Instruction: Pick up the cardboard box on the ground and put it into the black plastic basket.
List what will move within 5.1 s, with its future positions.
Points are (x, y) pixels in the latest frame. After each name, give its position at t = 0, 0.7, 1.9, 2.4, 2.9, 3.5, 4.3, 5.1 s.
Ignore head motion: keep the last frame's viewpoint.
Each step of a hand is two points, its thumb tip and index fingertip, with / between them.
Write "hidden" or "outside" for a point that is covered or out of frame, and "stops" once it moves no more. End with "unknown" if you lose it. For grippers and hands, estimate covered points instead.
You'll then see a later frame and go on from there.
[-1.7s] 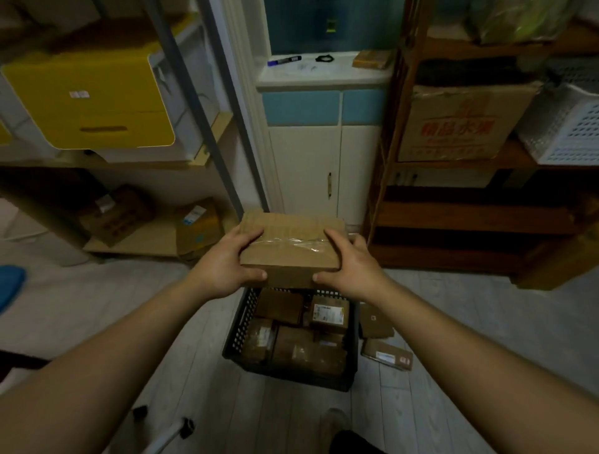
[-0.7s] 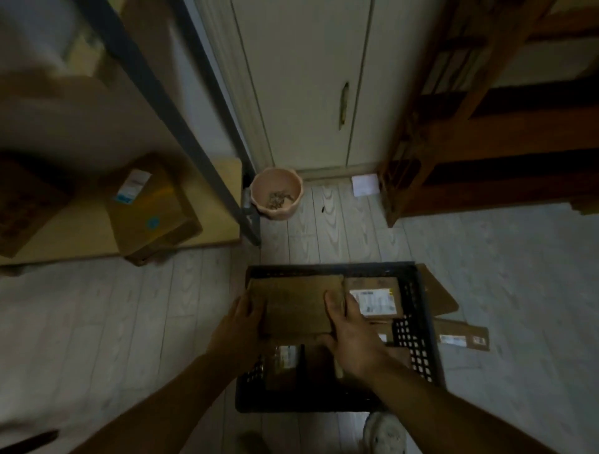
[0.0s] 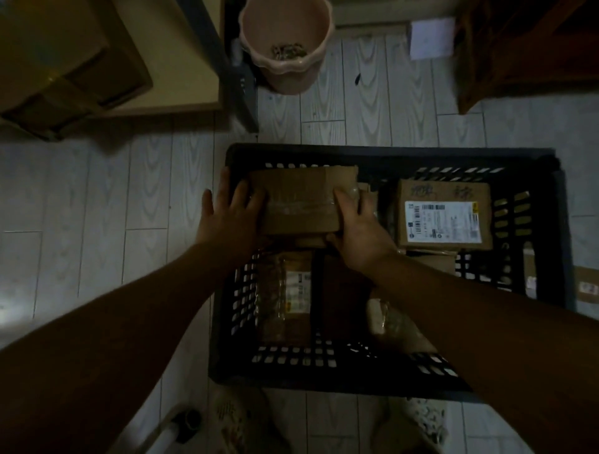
long cardboard box with shipping label and red-white tape: (559, 283) (559, 283) (559, 283) (559, 283) (559, 283) (564, 280) outside hidden

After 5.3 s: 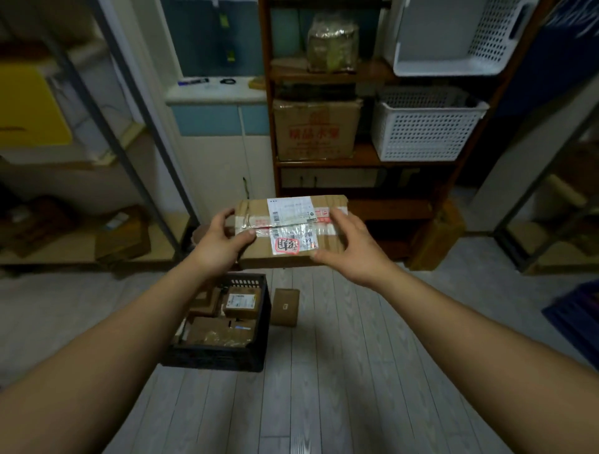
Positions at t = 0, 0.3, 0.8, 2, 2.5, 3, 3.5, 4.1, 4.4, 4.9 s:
long cardboard box with shipping label and red-white tape: (291, 229) (231, 227) (129, 250) (172, 318) (176, 329) stops
left hand: (253, 230)/(236, 204) (200, 254)/(177, 195) (93, 266)/(86, 219) (160, 327)/(165, 306) (164, 342)/(172, 315) (165, 341)/(172, 312) (146, 316)/(145, 295) (151, 281)/(149, 249) (186, 275)/(186, 238) (271, 279)/(265, 245)
right hand: (311, 249)/(332, 203) (259, 248)/(275, 202) (156, 275)/(175, 232) (181, 325)/(188, 310) (185, 336)/(192, 323) (185, 339)/(194, 322) (187, 311)/(199, 300) (215, 282)/(234, 266) (259, 284)/(281, 263) (339, 275)/(350, 255)

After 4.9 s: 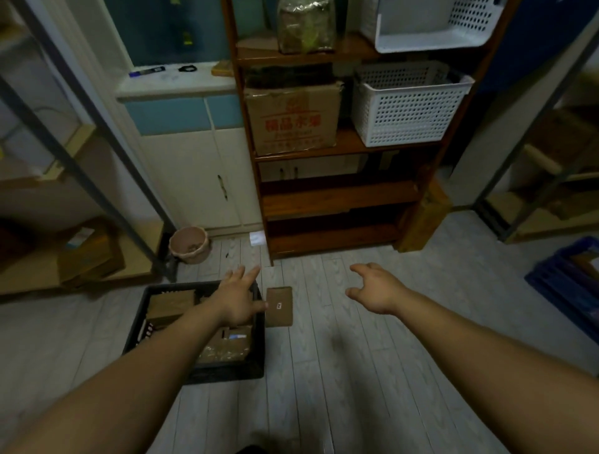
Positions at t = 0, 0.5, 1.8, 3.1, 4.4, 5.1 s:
flat cardboard box with small red-edged sticker: (279, 306) (279, 306) (282, 305) (300, 252) (136, 249) (209, 298)
left hand: (267, 301)/(256, 261) (273, 284)/(266, 259) (283, 325)/(271, 320) (263, 291)/(260, 253) (94, 274)/(79, 237) (188, 312)/(191, 301)
right hand: (344, 287)/(352, 261) (333, 267)/(339, 255) (292, 323)/(290, 310) (317, 261)/(329, 220) (172, 270)/(189, 236) (222, 311)/(230, 299)

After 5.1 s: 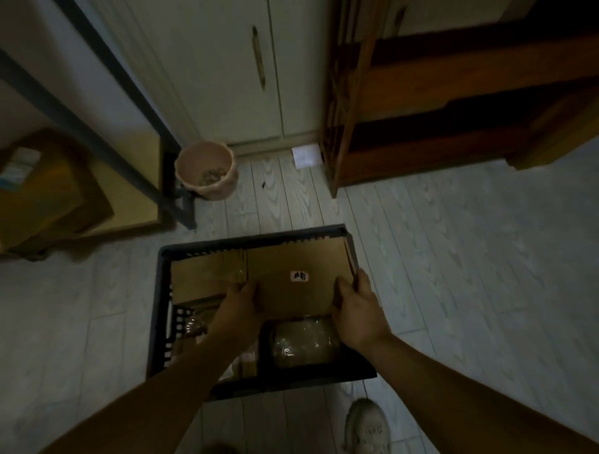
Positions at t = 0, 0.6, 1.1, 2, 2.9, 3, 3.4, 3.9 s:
long cardboard box with shipping label and red-white tape: (234, 363) (234, 363) (234, 363) (216, 356) (210, 348) (209, 343) (224, 327) (317, 318)
left hand: (261, 306)/(257, 280) (272, 299)/(273, 279) (235, 293)/(231, 257) (235, 353)/(224, 324) (218, 323)/(211, 313) (215, 317)/(207, 310) (216, 329)/(203, 304) (303, 339)/(289, 299)
right hand: (332, 302)/(336, 275) (322, 296)/(321, 267) (303, 291)/(303, 261) (290, 358)/(294, 318) (236, 341)/(240, 315) (243, 330)/(245, 313) (257, 328)/(262, 308) (320, 341)/(329, 310)

